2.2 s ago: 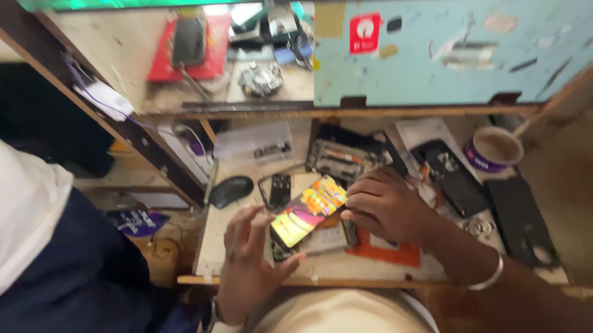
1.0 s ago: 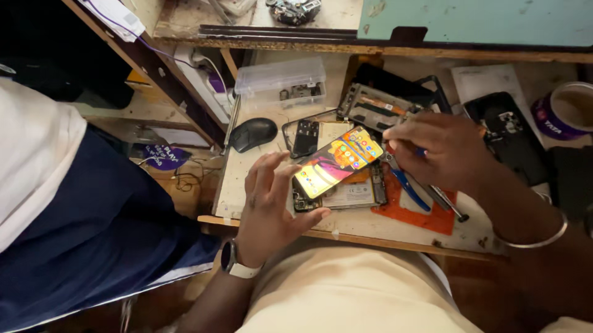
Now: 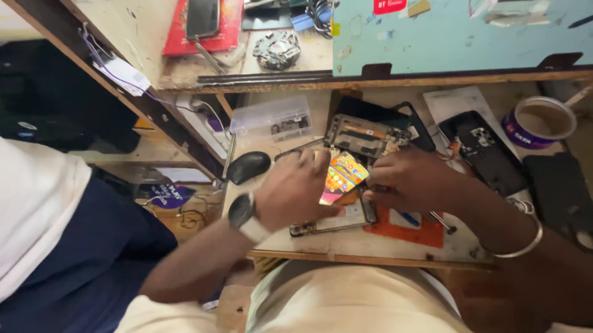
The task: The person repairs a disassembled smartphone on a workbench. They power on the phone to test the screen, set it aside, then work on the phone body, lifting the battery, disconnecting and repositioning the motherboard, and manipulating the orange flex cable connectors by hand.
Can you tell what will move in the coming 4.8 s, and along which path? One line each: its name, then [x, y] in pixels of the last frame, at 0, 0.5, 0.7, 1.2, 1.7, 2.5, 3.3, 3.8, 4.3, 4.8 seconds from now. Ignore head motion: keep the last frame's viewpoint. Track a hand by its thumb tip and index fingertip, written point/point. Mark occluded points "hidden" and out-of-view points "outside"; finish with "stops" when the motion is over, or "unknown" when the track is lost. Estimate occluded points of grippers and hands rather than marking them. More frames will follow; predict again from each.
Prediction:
phone display panel with yellow backing: [335, 182] [344, 174] [345, 169] [363, 128] [372, 120] [378, 112] [416, 140] [379, 174] [383, 165] [383, 176]
left hand: [338, 216]/[320, 159] [348, 203]/[331, 137] [349, 194]/[331, 129] [372, 154]/[330, 86] [389, 144]/[333, 77] [387, 142]/[329, 71] [442, 161]/[413, 10] [331, 239]/[300, 173] [343, 239]/[306, 185] [352, 245]/[312, 193]
right hand: [368, 197]/[373, 188] [382, 186]/[382, 174] [385, 180]/[386, 168] [397, 211]/[394, 195] [352, 230]/[353, 222] [395, 220]/[399, 206] [464, 110]/[466, 88] [394, 217]/[336, 142] [419, 202]/[350, 119] [424, 213]/[345, 130]

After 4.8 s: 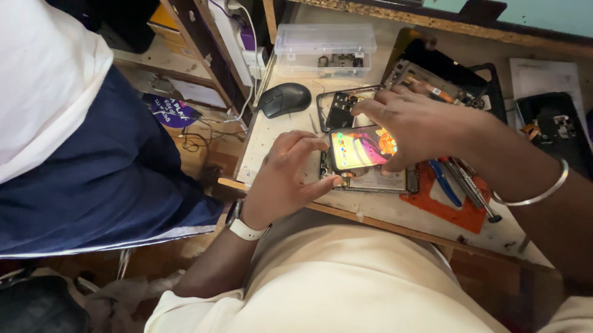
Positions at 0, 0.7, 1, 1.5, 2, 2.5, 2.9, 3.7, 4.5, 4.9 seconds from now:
phone display panel with yellow backing: [372, 146] [387, 151] [436, 166] [440, 176] [421, 183] [399, 190] [399, 190] hidden hidden hidden
left hand: [339, 182]/[324, 145] [333, 185]/[319, 149] [335, 192]/[329, 155] [339, 194]/[334, 155] [338, 199]/[331, 159] [326, 197]/[318, 157] [323, 197]/[316, 157] [322, 196]/[315, 157] [325, 200]/[319, 160] [328, 199]/[324, 157]
right hand: [389, 176]/[358, 107] [401, 187]/[376, 120] [442, 201]/[433, 136] [449, 208]/[440, 140] [368, 181]/[366, 167] [346, 174]/[348, 164] [343, 172]/[343, 168] [342, 176]/[340, 169] [338, 192]/[345, 184] [344, 191]/[354, 185]

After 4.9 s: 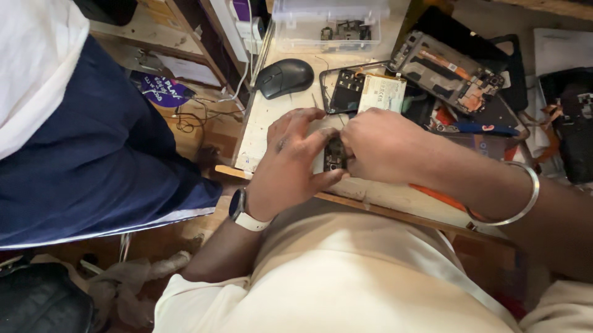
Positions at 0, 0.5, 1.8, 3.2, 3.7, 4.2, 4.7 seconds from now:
phone display panel with yellow backing: hidden hidden hidden [446, 123] [495, 80] outside outside
left hand: [339, 179]/[334, 131] [341, 179]/[339, 132] [358, 135]/[349, 77] [347, 141]/[337, 81] [364, 125]/[349, 61] outside outside
right hand: [356, 170]/[366, 163] [359, 169]/[365, 162] [375, 131]/[373, 96] [436, 172]/[424, 84] [450, 135]/[460, 25] unknown

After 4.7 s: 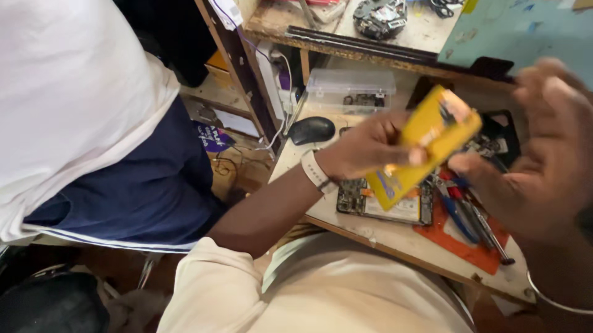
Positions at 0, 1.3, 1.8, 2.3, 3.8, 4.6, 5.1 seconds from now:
gray phone midframe with copper strip: [459, 139] [459, 139] [459, 139] [459, 139] [459, 139] [424, 134] [424, 139]
right hand: [463, 149]/[501, 93] [471, 167]/[478, 164] [458, 185]/[464, 174] [432, 214]/[429, 194] unknown

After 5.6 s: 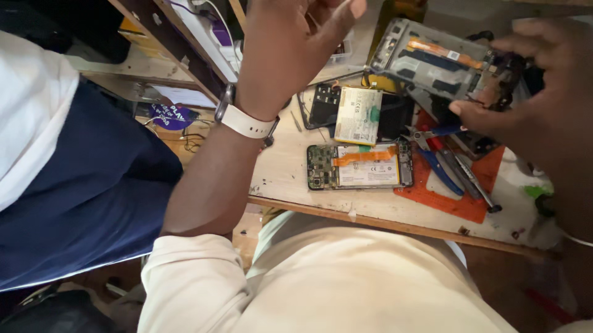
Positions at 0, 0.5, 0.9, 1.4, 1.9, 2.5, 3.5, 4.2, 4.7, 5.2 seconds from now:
open phone body with orange flex cable: [359, 166] [359, 166] [359, 166] [359, 166] [359, 166] [359, 166] [359, 166] [359, 166] [359, 166] [347, 161]
gray phone midframe with copper strip: [445, 65] [407, 92] [372, 81] [367, 69] [363, 32] [363, 30] [418, 93] [423, 76] [430, 80] [430, 80]
loose white battery with green tab: [359, 116] [359, 116] [359, 116] [359, 116] [359, 116] [335, 106] [339, 112] stops
left hand: [364, 12]/[346, 9] [393, 63]/[389, 70] [382, 50]/[391, 53] [366, 34]/[363, 42] outside/[323, 19] outside/[311, 15] [389, 59]/[387, 58] [341, 9]/[323, 19] [371, 35]/[349, 34] unknown
right hand: [452, 112]/[513, 37] [452, 139]/[514, 40] [455, 120]/[539, 16] [460, 116]/[497, 70] [392, 146]/[371, 130] [375, 121]/[363, 94] [436, 129]/[458, 41] [432, 117]/[462, 38] [404, 192]/[399, 146] [390, 196]/[379, 137]

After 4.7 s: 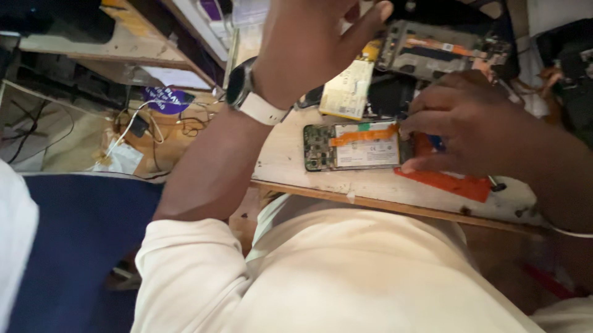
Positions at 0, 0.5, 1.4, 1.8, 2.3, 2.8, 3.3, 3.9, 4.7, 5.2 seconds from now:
right hand: [415, 174]/[410, 128] [401, 179]/[390, 119] [406, 160]/[404, 117] [408, 157]/[411, 134] [367, 168]/[365, 153] [372, 170]/[369, 152] [371, 170]/[369, 152] [374, 168]/[371, 152] stops

